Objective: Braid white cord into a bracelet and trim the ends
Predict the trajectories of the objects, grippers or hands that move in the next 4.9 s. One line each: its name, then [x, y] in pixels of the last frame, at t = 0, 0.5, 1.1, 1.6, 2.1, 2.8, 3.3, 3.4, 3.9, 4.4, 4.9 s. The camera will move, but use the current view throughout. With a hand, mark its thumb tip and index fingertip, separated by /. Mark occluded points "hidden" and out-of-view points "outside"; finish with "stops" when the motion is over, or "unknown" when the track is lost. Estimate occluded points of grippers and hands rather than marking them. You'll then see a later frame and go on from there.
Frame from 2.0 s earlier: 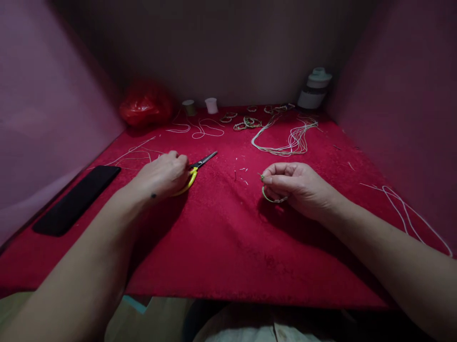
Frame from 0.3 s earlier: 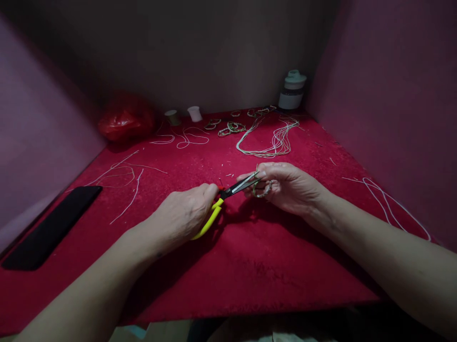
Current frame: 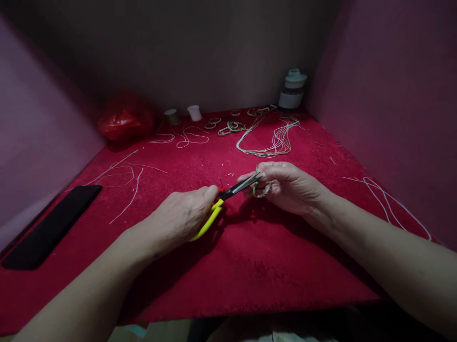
scissors with red and yellow handles: [216, 203] [214, 205] [213, 205] [214, 207] [204, 198] [179, 182] stops
braided white and green bracelet: [261, 186] [262, 186] [263, 190] [262, 194] [262, 195] [249, 195] [241, 193] [240, 194] [241, 195] [239, 197] [242, 200]
left hand: [217, 206]/[209, 210] [214, 209]/[207, 212] [213, 212]/[204, 217] [212, 212]/[207, 216] [202, 201]/[197, 204] [255, 202]/[246, 192] [239, 190]/[232, 194] [239, 193]/[231, 195] [239, 195]/[238, 184] [246, 200]/[237, 187] [240, 201]/[238, 199]
right hand: [257, 178]/[264, 179] [258, 179]/[266, 180] [253, 186]/[267, 182] [254, 190]/[262, 185] [250, 188]/[258, 186] [242, 189]/[247, 182] [249, 192]/[247, 180] [250, 193]/[247, 181] [251, 192]/[249, 181] [249, 195]/[247, 185] [249, 200]/[245, 188]

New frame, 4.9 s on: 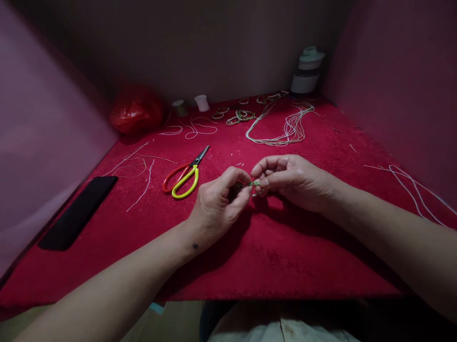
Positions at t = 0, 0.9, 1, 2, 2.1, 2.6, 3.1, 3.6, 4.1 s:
left hand: [251, 190]/[249, 188] [256, 190]/[251, 188] [256, 188]/[251, 189] [253, 184]/[244, 200] [253, 184]/[244, 200] [254, 189]/[248, 195] [250, 190]/[246, 195] [254, 190]/[251, 191] [256, 196]/[250, 199]
right hand: [261, 187]/[257, 176] [257, 191]/[258, 190] [256, 191]/[258, 189] [256, 192]/[256, 189] [255, 193]/[255, 189] [252, 186]/[254, 190] [250, 183]/[253, 184] [255, 191]/[256, 179] [254, 197]/[259, 184]

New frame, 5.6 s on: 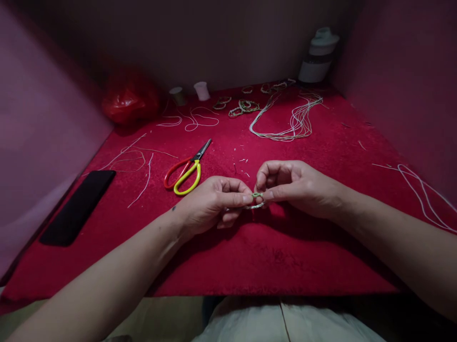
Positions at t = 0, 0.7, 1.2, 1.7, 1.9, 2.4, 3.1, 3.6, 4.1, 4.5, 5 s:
braided white and green bracelet: [256, 200] [254, 185] [257, 185] [264, 181] [265, 174] [259, 96] [241, 117] stops
bundle of white and green cords: [281, 137] [281, 137] [281, 137] [281, 137] [281, 137] [281, 137] [281, 137] [270, 136] [280, 120] [284, 146] [287, 147]
left hand: [256, 200]/[249, 204] [246, 180]/[252, 178] [257, 194]/[250, 179] [256, 195]/[250, 179] [259, 199]/[259, 194] [262, 215]/[271, 217] [261, 214]/[270, 217] [262, 216]/[270, 218] [261, 214]/[269, 217] [228, 180]/[232, 181] [189, 168]/[184, 166]
right hand: [261, 202]/[262, 189] [265, 181]/[268, 170] [266, 181]/[266, 170] [271, 173]/[271, 164] [272, 167]/[274, 157] [260, 96]/[260, 93] [279, 129]/[275, 126] [263, 132]/[261, 137] [280, 127]/[280, 126] [280, 147]/[282, 145] [282, 146]/[279, 145]

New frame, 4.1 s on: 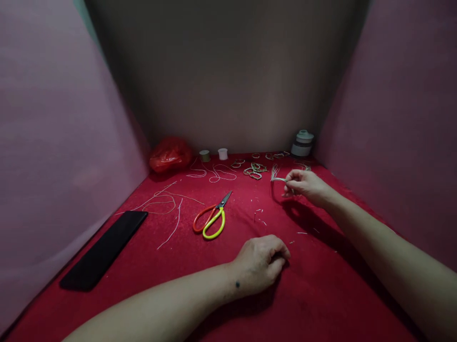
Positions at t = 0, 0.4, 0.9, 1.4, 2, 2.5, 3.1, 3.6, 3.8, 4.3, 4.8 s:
scissors with red and yellow handles: [216, 214] [216, 214] [216, 212] [217, 201] [221, 203] [227, 206] stops
braided white and green bracelet: [255, 176] [255, 176] [255, 176] [255, 176] [257, 174] [290, 198] [284, 218] stops
bundle of white and green cords: [287, 181] [293, 200] [297, 201] [303, 203] [327, 206] stops
left hand: [282, 261]/[289, 264] [258, 225]/[259, 226] [215, 213]/[209, 211] [220, 206]/[219, 206] [262, 175]/[258, 171] [289, 209]/[286, 208] [291, 228]/[286, 229] [290, 226]/[284, 229] [288, 224]/[284, 228] [288, 221]/[283, 231] [287, 223]/[282, 232]
right hand: [287, 186]/[287, 185] [289, 201]/[290, 199] [290, 200]/[288, 199] [291, 202]/[285, 199] [296, 196]/[293, 198] [301, 197]/[298, 202] [285, 212]/[292, 217] [283, 216]/[290, 218] [284, 216]/[291, 219] [288, 218]/[292, 220] [289, 222]/[290, 222]

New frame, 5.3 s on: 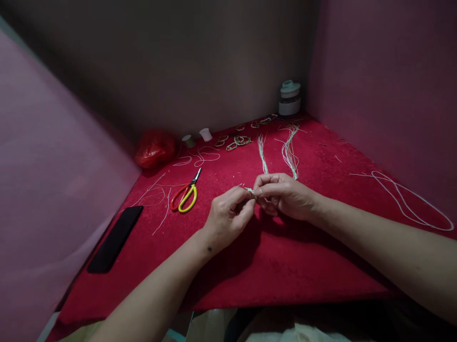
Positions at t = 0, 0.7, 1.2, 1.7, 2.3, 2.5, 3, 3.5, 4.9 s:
braided white and green bracelet: [250, 191] [250, 189] [257, 190] [256, 191] [250, 187] [232, 171] [223, 138] [219, 145] [219, 145]
bundle of white and green cords: [281, 171] [281, 171] [281, 171] [281, 171] [281, 171] [281, 171] [281, 171] [278, 178] [215, 109]
left hand: [254, 201]/[255, 207] [254, 204]/[257, 202] [249, 188]/[249, 190] [250, 192]/[247, 195] [240, 189]/[237, 192] [226, 169]/[225, 173] [228, 131]/[227, 134] [238, 160]/[235, 166] [183, 112]/[194, 117]
right hand: [255, 196]/[260, 194] [255, 192]/[260, 194] [267, 183]/[268, 185] [265, 185]/[265, 187] [263, 178]/[264, 181] [262, 178]/[260, 179] [254, 183]/[258, 186] [272, 173]/[274, 175] [277, 164]/[276, 165]

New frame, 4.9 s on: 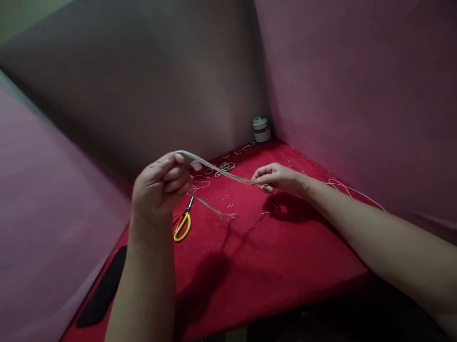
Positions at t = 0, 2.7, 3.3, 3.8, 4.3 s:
bundle of white and green cords: [196, 159] [104, 187] [88, 183] [92, 181] [71, 184]
single pale cord strand: hidden hidden [229, 212] [216, 180] [183, 160]
left hand: [176, 158]/[184, 162] [35, 158]/[45, 168] [36, 159]/[32, 171] [44, 161]/[32, 168] [18, 168]/[12, 171]
right hand: [254, 184]/[255, 186] [235, 229]/[238, 230] [236, 209]/[241, 208] [278, 162]/[271, 161] unknown

